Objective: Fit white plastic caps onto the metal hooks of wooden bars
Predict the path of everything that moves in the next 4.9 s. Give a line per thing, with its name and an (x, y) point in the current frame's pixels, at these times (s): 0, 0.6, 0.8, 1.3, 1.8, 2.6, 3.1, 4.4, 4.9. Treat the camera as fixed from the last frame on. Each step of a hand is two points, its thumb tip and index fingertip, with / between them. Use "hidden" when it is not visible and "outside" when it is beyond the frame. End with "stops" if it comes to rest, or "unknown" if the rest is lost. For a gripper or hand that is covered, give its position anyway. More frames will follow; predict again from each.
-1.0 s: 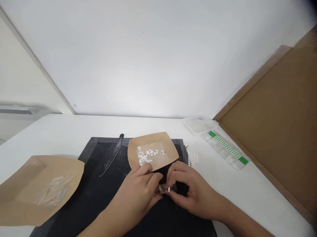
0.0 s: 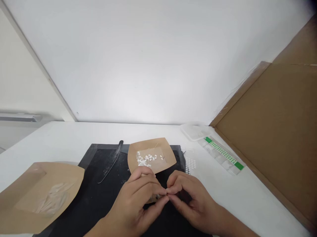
left hand: (164, 195)/(169, 196) (163, 193)/(166, 199) (161, 191)/(164, 199) (160, 190)/(166, 199) (161, 190)/(168, 195) (161, 193)/(172, 194) (159, 194)/(168, 196) (159, 189)/(166, 197) (159, 189)/(167, 194)
right hand: (170, 195)/(172, 197) (171, 201)/(172, 203) (170, 199)/(170, 199) (168, 195)/(168, 198) (168, 191)/(167, 200) (167, 195)/(166, 201) (166, 196)/(165, 202) (164, 193)/(166, 202) (165, 191)/(166, 200)

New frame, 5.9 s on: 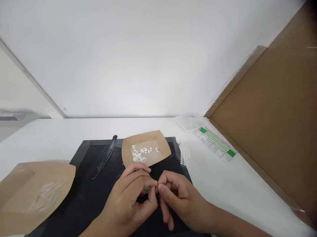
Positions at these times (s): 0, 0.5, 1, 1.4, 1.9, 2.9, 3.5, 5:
left hand: (152, 181)/(158, 190) (152, 184)/(160, 189) (154, 183)/(161, 187) (155, 181)/(159, 188) (155, 183)/(161, 187) (158, 189)/(161, 187) (155, 185)/(162, 184) (155, 184)/(161, 185)
right hand: (158, 183)/(158, 194) (160, 183)/(158, 194) (159, 182)/(159, 192) (158, 182)/(159, 193) (159, 184)/(161, 193) (165, 186)/(161, 187) (165, 182)/(160, 183) (163, 187)/(164, 190)

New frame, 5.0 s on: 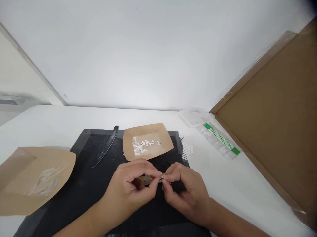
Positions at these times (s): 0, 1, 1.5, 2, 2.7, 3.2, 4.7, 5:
left hand: (156, 178)/(163, 179) (155, 179)/(162, 181) (154, 179)/(158, 184) (154, 180)/(160, 182) (153, 180)/(158, 184) (152, 179)/(156, 186) (155, 179)/(162, 184) (155, 180)/(160, 183)
right hand: (165, 181)/(166, 184) (164, 181)/(165, 185) (162, 180)/(165, 186) (162, 181)/(165, 185) (162, 182)/(165, 186) (161, 182)/(164, 187) (161, 181)/(163, 181) (162, 179)/(160, 180)

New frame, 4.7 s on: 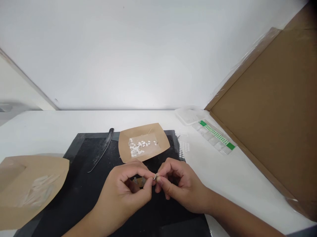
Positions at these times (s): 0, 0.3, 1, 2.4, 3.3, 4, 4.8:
wooden bar with metal hooks: (143, 182) (143, 182) (143, 182) (151, 179) (154, 177) (154, 110) (150, 114)
small metal hook with white cap: (155, 178) (155, 178) (159, 168) (157, 176) (163, 175) hidden hidden
left hand: (152, 180)/(158, 184) (151, 181)/(157, 184) (150, 174)/(156, 175) (147, 182)/(148, 177) (140, 192)/(138, 167) (158, 198)/(154, 208) (162, 201)/(150, 209)
right hand: (157, 181)/(159, 181) (158, 180)/(156, 180) (164, 165)/(158, 168) (162, 178)/(159, 179) (165, 179)/(163, 174) (157, 110)/(158, 107) (159, 120)/(167, 101)

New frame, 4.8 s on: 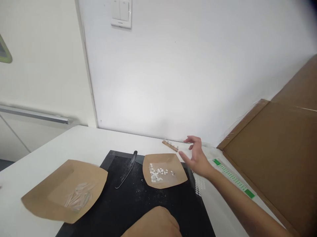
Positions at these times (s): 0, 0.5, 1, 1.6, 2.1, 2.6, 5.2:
left hand: outside outside (183, 220)/(190, 215) (188, 220)/(189, 191) (185, 206)/(184, 180) (171, 188)/(176, 175) (126, 224)/(129, 202)
right hand: (179, 152)/(186, 138) (177, 195)/(184, 206) (181, 195)/(176, 199) (179, 204)/(169, 190) (217, 194)/(180, 188) (206, 186)/(181, 172) (204, 226)/(196, 215)

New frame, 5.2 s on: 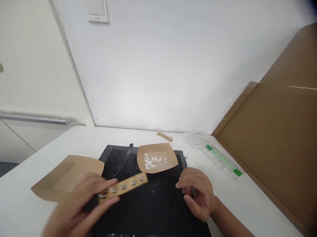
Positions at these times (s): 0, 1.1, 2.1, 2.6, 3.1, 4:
wooden bar with metal hooks: (123, 188) (164, 192) (165, 191) (163, 190) (166, 191) (167, 191)
left hand: (118, 199)/(120, 183) (157, 192)/(160, 191) (158, 187)/(156, 195) (157, 188)/(152, 195) (157, 188)/(157, 189) (156, 188)/(152, 193)
right hand: (185, 196)/(177, 188) (164, 193)/(163, 188) (166, 199)/(171, 189) (167, 194)/(174, 195) (172, 196)/(178, 193) (179, 199)/(183, 196)

